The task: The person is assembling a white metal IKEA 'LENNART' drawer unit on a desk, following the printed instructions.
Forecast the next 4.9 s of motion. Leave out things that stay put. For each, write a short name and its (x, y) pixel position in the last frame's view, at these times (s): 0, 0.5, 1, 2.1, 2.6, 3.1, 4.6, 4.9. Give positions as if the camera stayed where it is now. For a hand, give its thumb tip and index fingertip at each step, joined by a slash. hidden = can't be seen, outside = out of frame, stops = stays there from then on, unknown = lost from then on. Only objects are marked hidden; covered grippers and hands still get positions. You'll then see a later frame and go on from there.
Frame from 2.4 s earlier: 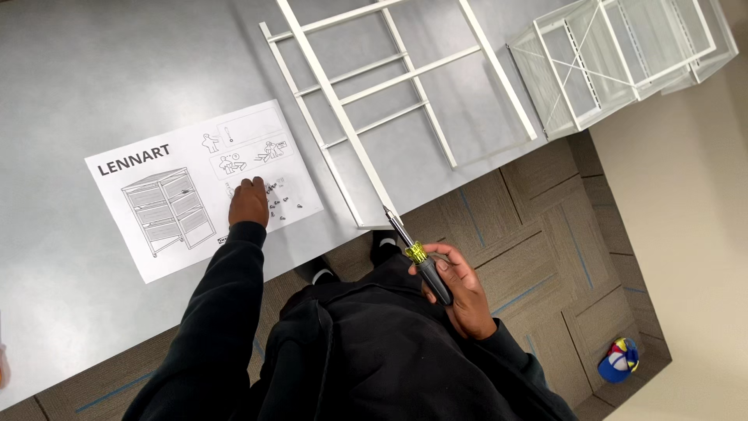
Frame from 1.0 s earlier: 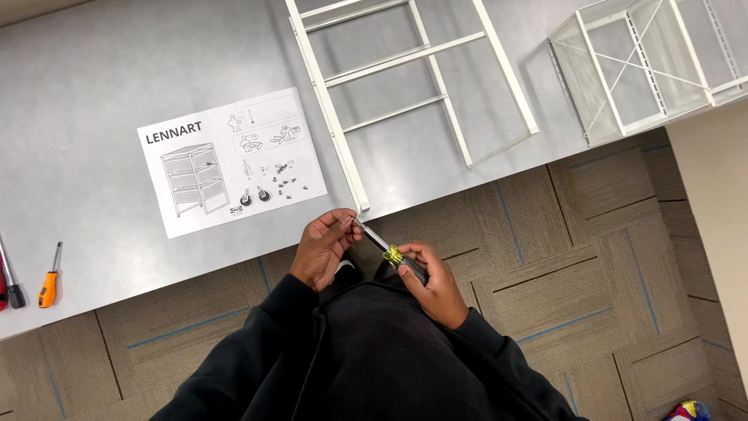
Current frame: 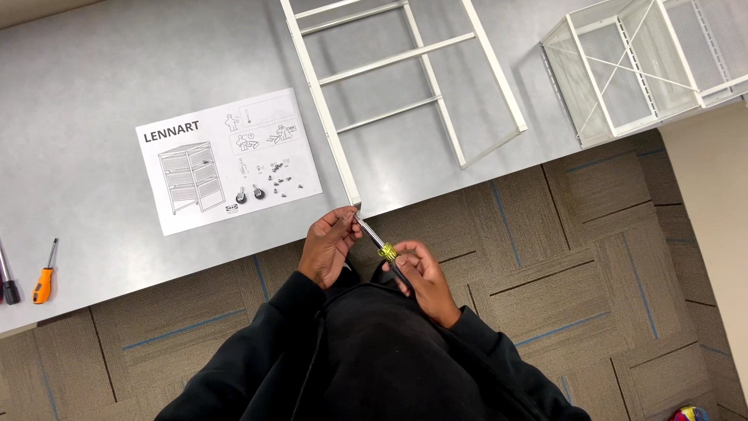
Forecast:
black and yellow screwdriver: (388, 253) (386, 257) (387, 254) (379, 253) (378, 256) stops
left hand: (352, 215)/(357, 212) (354, 216)/(358, 213) (360, 211)/(369, 209) (364, 182)/(358, 167) (366, 186)/(360, 169) stops
right hand: (399, 259)/(395, 251) (398, 261)/(392, 251) (399, 258)/(392, 247) (379, 264)/(380, 251) (383, 260)/(377, 254) (380, 269)/(376, 267) (387, 263)/(366, 280) (387, 265)/(371, 277)

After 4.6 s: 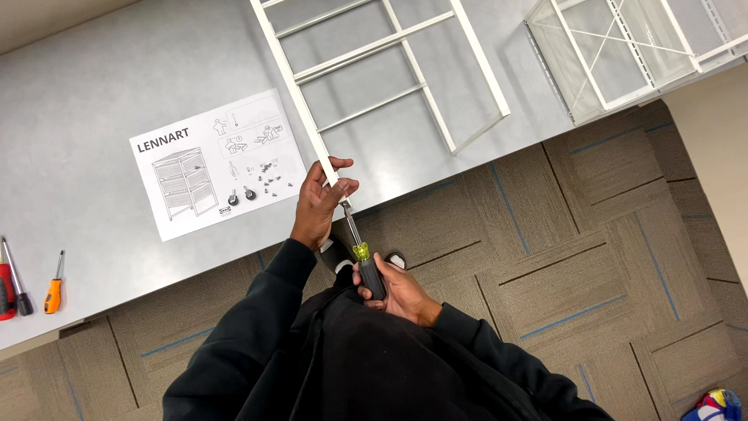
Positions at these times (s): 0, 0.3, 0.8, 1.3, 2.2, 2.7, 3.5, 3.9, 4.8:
right hand: (374, 254)/(355, 272) (374, 256)/(360, 269) (377, 250)/(359, 272) (375, 250)/(360, 274) (371, 254)/(363, 256) (367, 253)/(373, 247) (377, 246)/(354, 261) (375, 247)/(356, 255) (349, 264)/(363, 254)

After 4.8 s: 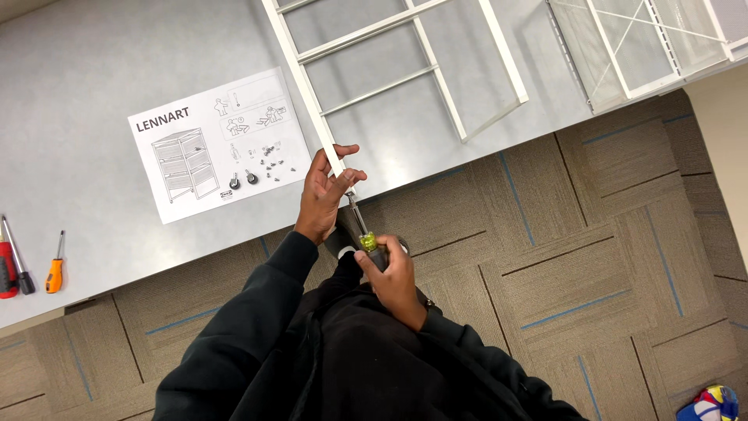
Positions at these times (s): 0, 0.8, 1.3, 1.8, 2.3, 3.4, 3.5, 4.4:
right hand: (352, 256)/(366, 245) (371, 244)/(360, 248) (373, 240)/(382, 232) (368, 243)/(375, 238) (372, 240)/(360, 244) (375, 230)/(357, 251) (370, 234)/(357, 245) (369, 234)/(362, 247)

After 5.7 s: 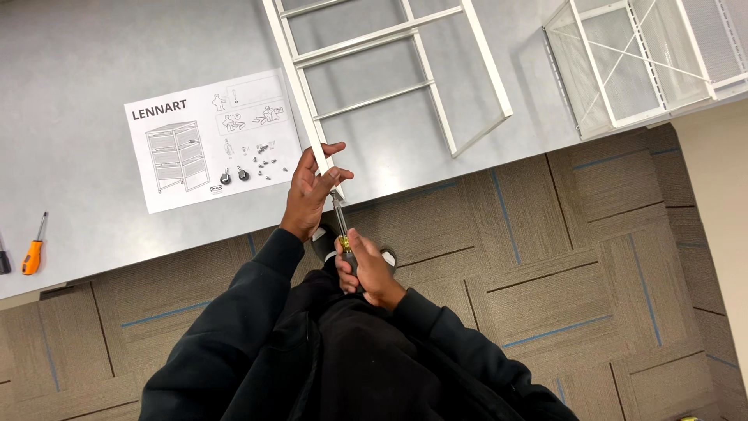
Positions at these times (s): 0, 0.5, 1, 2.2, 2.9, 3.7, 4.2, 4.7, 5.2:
black and yellow screwdriver: (346, 243) (349, 236) (347, 243) (385, 249) (398, 257) (444, 238) (517, 219) (543, 198) (551, 172)
small dark screw: hidden hidden hidden hidden hidden hidden (485, 184) (494, 167) (494, 147)
left hand: (337, 168)/(332, 148) (338, 166)/(333, 147) (336, 167)/(331, 148) (284, 189)/(282, 177) (284, 192)/(287, 186) (345, 223)/(344, 221) (480, 180)/(482, 178) (493, 164)/(494, 163) (492, 146)/(493, 144)
right hand: (351, 229)/(337, 249) (347, 233)/(345, 237) (354, 223)/(332, 241) (372, 247)/(370, 247) (386, 254)/(387, 251) (442, 240)/(432, 229) (516, 223)/(502, 197) (537, 200)/(527, 168) (545, 171)/(535, 140)

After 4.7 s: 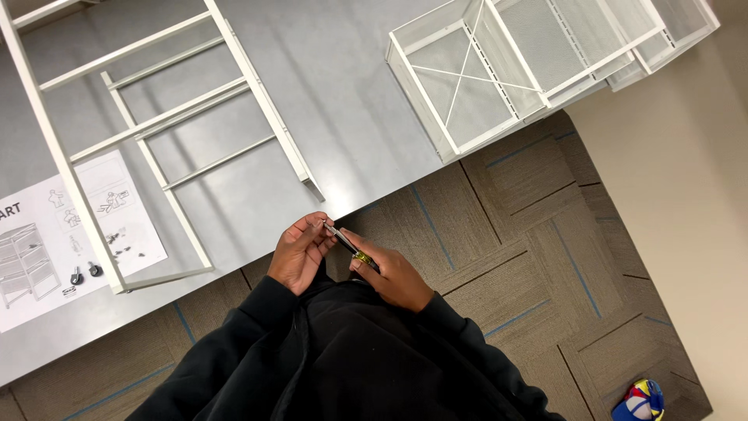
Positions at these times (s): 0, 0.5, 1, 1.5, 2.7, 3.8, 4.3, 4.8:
black and yellow screwdriver: (361, 257) (354, 235) (357, 230) (354, 228) (337, 223) (344, 213) stops
small dark screw: (326, 225) (322, 204) (323, 199) (330, 200) (314, 186) (318, 171) stops
left hand: (322, 223)/(327, 219) (317, 206)/(322, 201) (319, 199)/(325, 193) (324, 199)/(330, 195) (310, 191)/(319, 189) (313, 152)/(306, 134) stops
right hand: (353, 261)/(342, 229) (346, 236)/(336, 204) (348, 229)/(339, 200) (338, 224)/(330, 184) (323, 217)/(326, 202) (331, 217)/(339, 222) (336, 221)/(350, 220) (342, 218)/(344, 220)

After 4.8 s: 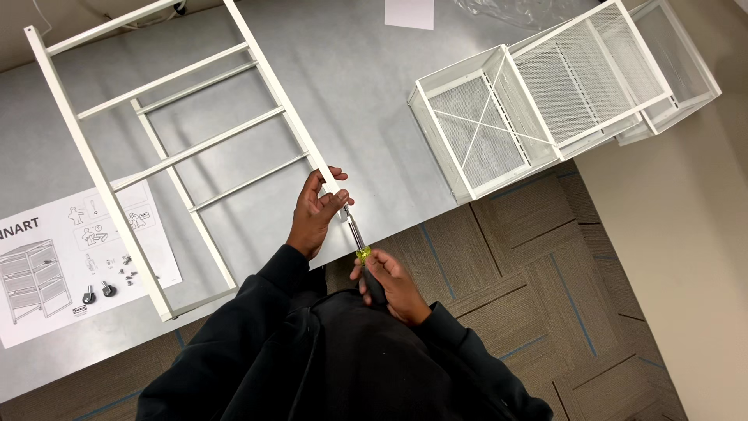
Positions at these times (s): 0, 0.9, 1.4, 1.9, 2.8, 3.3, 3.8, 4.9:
black and yellow screwdriver: (363, 254) (372, 252) (368, 249) (372, 247) (373, 243) stops
right hand: (365, 258)/(366, 259) (385, 250)/(367, 262) (382, 253)/(366, 265) (377, 261)/(377, 261) (374, 258)/(380, 255) (376, 253)/(391, 243) (375, 255)/(392, 245) (365, 253)/(379, 239)

